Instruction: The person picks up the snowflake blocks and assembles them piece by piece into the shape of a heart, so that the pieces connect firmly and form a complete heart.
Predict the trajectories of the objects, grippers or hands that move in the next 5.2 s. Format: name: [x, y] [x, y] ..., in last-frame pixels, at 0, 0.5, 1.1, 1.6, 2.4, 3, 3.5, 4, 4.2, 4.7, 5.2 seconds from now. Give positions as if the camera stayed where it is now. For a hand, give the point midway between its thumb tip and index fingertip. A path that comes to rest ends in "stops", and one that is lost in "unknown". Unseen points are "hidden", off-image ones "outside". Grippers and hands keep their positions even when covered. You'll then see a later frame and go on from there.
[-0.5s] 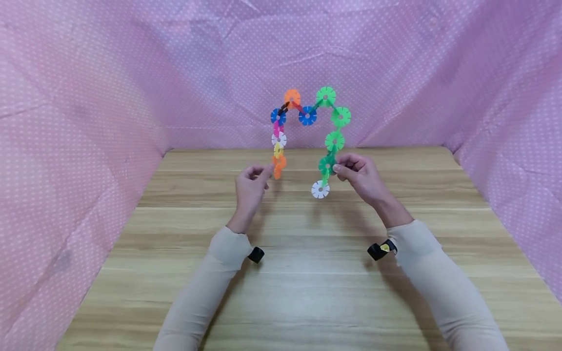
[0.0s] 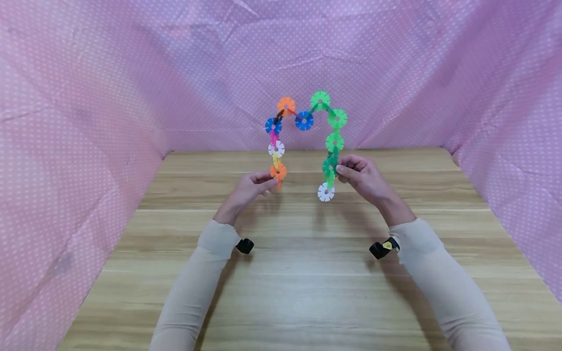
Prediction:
multicolored snowflake block heart: [305, 142] [304, 141] [298, 133] [298, 138] [302, 135] [302, 134] [299, 133] [296, 131] [295, 131] stops
left hand: [277, 179] [278, 180] [276, 175] [273, 175] [288, 171] stops
right hand: [336, 167] [336, 168] [328, 184] [327, 191] [316, 188] [309, 186] [307, 183] stops

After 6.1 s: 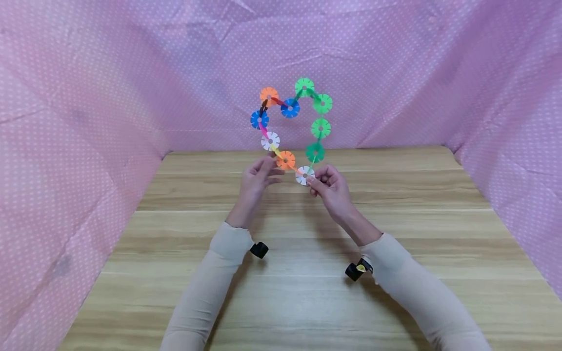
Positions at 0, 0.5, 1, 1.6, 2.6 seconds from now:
multicolored snowflake block heart: [293, 129] [294, 142] [297, 156] [302, 168] [301, 193]
left hand: [274, 158] [265, 152] [267, 161] [274, 172] [276, 197]
right hand: [309, 178] [309, 191] [327, 161] [330, 170] [327, 194]

